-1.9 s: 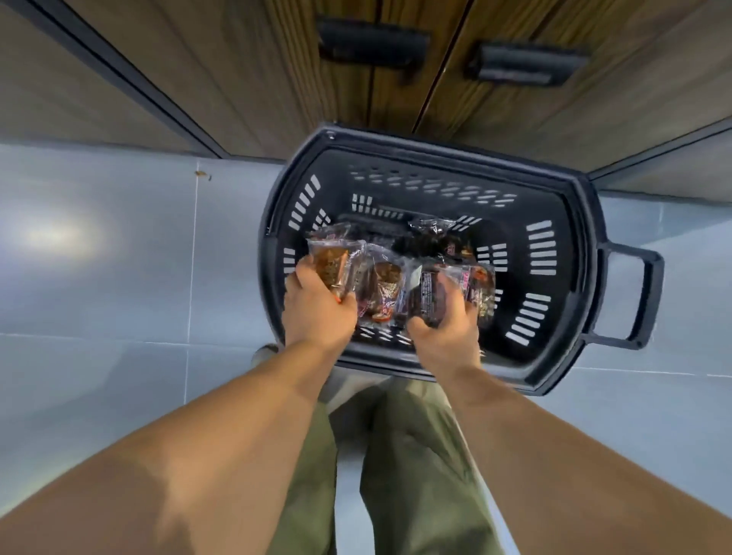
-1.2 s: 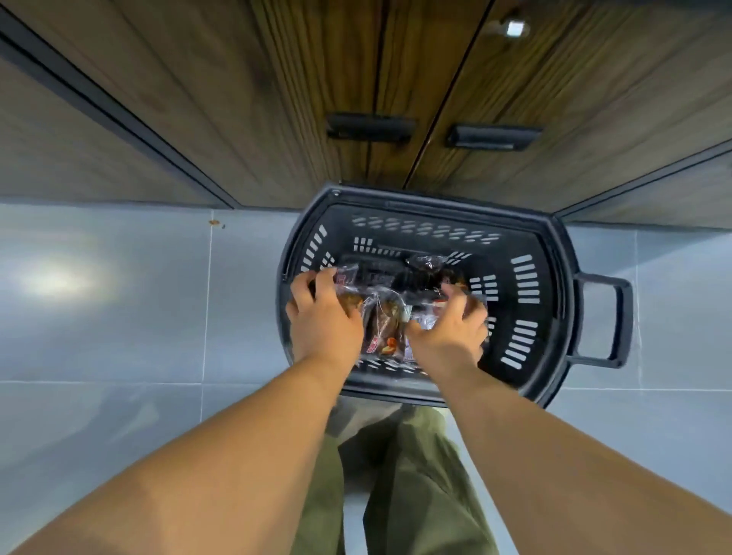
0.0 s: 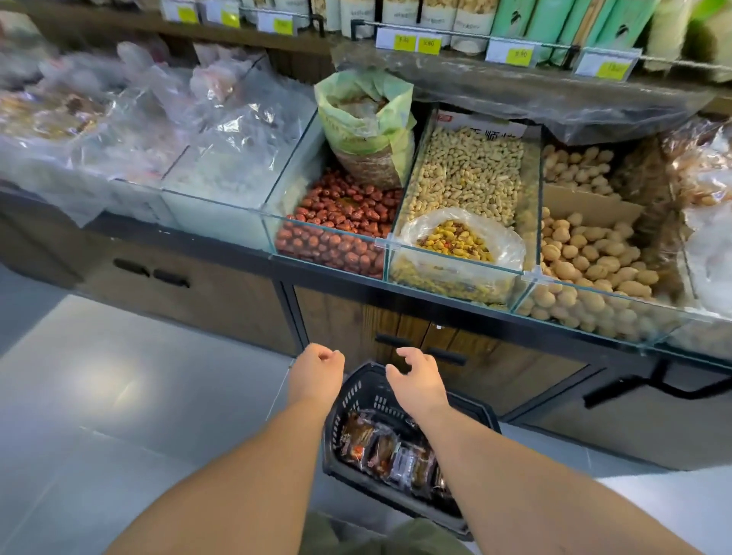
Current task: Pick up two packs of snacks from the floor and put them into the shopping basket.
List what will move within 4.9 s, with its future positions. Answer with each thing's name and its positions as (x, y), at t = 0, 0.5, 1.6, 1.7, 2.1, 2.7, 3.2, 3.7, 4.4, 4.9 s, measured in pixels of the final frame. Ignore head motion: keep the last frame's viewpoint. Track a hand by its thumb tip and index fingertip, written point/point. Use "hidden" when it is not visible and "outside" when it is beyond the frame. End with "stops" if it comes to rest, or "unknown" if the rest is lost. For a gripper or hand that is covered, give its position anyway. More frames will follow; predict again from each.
left hand: (333, 351)/(335, 360) (216, 360)/(216, 364) outside outside outside outside outside outside outside outside
right hand: (390, 361)/(398, 343) (278, 354)/(288, 335) outside outside outside outside outside outside outside outside

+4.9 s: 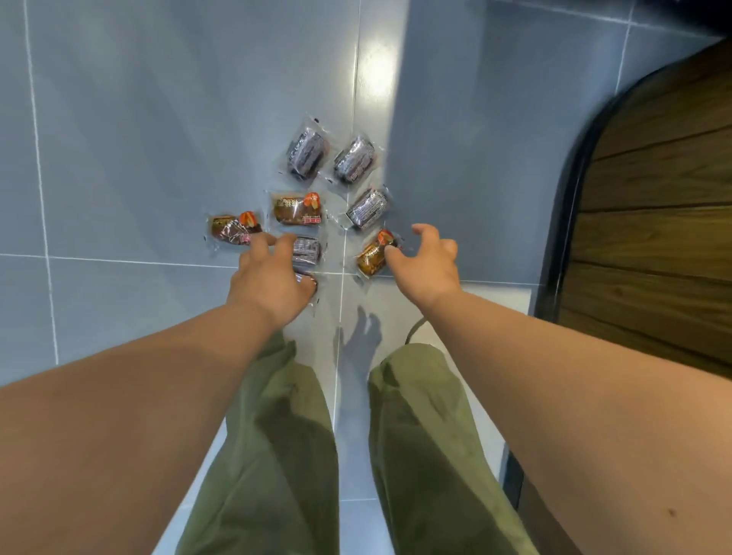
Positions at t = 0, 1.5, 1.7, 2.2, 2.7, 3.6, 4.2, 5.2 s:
dark snack pack with printed label: (302, 249) (299, 197) (275, 131) hidden hidden hidden hidden outside
orange-brown snack pack: (375, 253) (392, 206) (439, 160) hidden hidden hidden hidden outside
left hand: (309, 275)/(290, 233) (297, 218)/(271, 183) (295, 164)/(213, 96) unknown
right hand: (390, 243)/(410, 226) (379, 221)/(393, 176) (406, 190)/(427, 99) unknown

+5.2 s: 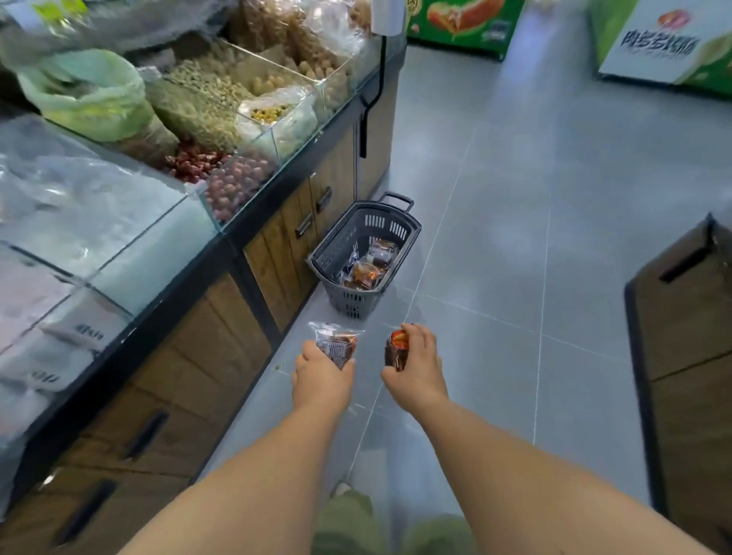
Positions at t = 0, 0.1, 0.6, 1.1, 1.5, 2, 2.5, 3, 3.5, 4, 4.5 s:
dark snack pack with printed label: (335, 347) (335, 324) (365, 256) (383, 205) (372, 194) (367, 195) (371, 220) (368, 257) (369, 250) (378, 246) (378, 246)
orange-brown snack pack: (397, 349) (395, 330) (412, 251) (427, 191) (409, 177) (394, 173) (389, 194) (381, 235) (380, 235) (389, 217) (401, 195)
left hand: (349, 356)/(312, 344) (350, 335)/(313, 323) (377, 262)/(346, 262) (395, 208)/(369, 216) (383, 193)/(360, 204) (376, 191)/(357, 204) (379, 213)/(367, 225) (375, 251)/(360, 265) (375, 245)/(360, 257) (358, 192)/(365, 192) (340, 154)/(337, 161)
right hand: (386, 368)/(402, 324) (385, 350)/(400, 306) (407, 267)/(410, 237) (424, 209)/(418, 186) (409, 187)/(401, 173) (396, 183)/(386, 169) (393, 200)/(381, 190) (385, 241)/(374, 232) (385, 237)/(376, 231) (371, 180)/(363, 175) (359, 140)/(350, 137)

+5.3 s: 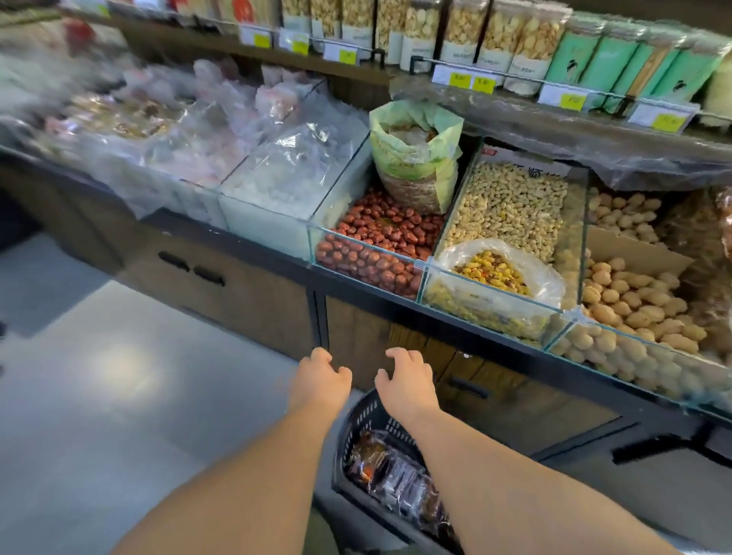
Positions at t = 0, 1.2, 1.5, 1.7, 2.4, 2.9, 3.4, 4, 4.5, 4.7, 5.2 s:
left hand: (340, 365)/(327, 357) outside outside outside outside outside outside outside outside outside outside
right hand: (381, 364)/(387, 345) outside outside outside outside outside outside outside outside outside outside

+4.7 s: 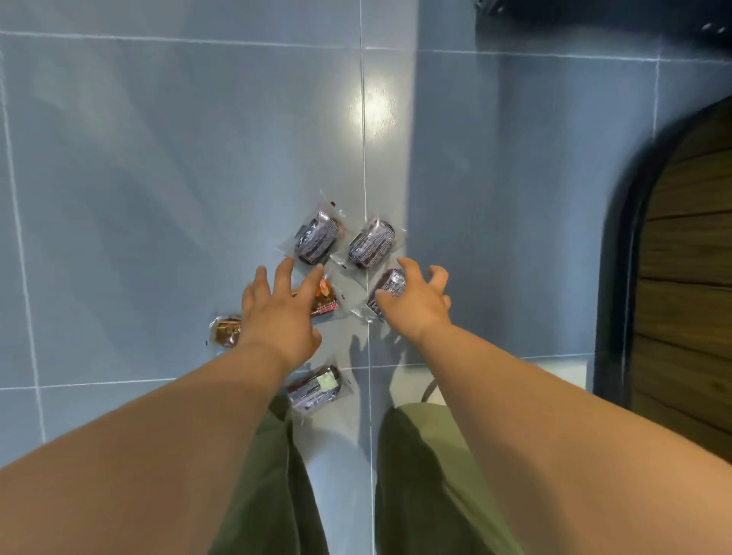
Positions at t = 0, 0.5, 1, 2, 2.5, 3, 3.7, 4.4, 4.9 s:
orange-brown snack pack with red label: (319, 299) (319, 299) (318, 252) hidden hidden hidden hidden hidden hidden
dark snack pack in clear wrapper: (389, 291) (389, 290) (416, 255) hidden hidden hidden hidden hidden hidden
left hand: (315, 324)/(316, 258) (311, 306)/(321, 258) (318, 273)/(298, 210) unknown
right hand: (384, 288)/(399, 256) (378, 293)/(386, 258) (402, 267)/(409, 225) unknown

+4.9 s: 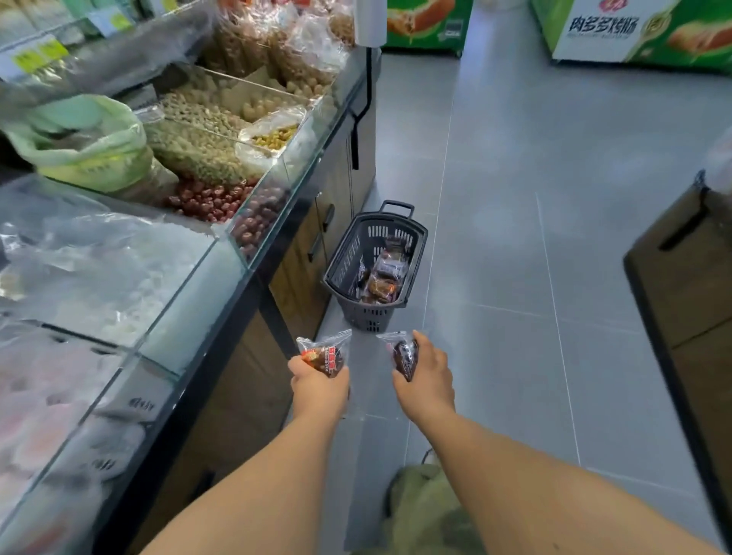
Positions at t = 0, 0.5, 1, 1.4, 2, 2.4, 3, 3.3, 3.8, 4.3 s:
orange-brown snack pack with red label: (324, 358) (370, 263) (360, 239) (360, 255) (367, 282) (360, 287) (371, 252) (371, 252) hidden hidden
dark snack pack in clear wrapper: (405, 356) (424, 246) (398, 220) (387, 232) (376, 264) (377, 267) (382, 271) (382, 271) (382, 271) hidden
left hand: (346, 367)/(307, 357) (384, 268)/(353, 274) (371, 241)/(351, 247) (371, 251)/(349, 261) (374, 277)/(363, 287) (373, 285)/(362, 292) (346, 218)/(344, 222) (345, 180)/(342, 189) (331, 184)/(325, 196) (322, 296)/(336, 296)
right hand: (396, 365)/(417, 329) (420, 259)/(428, 231) (394, 229)/(402, 209) (386, 240)/(387, 222) (378, 269)/(371, 257) (380, 268)/(372, 257) (364, 199)/(361, 197) (359, 158)/(356, 163) (356, 175)/(349, 183) (335, 259)/(327, 263)

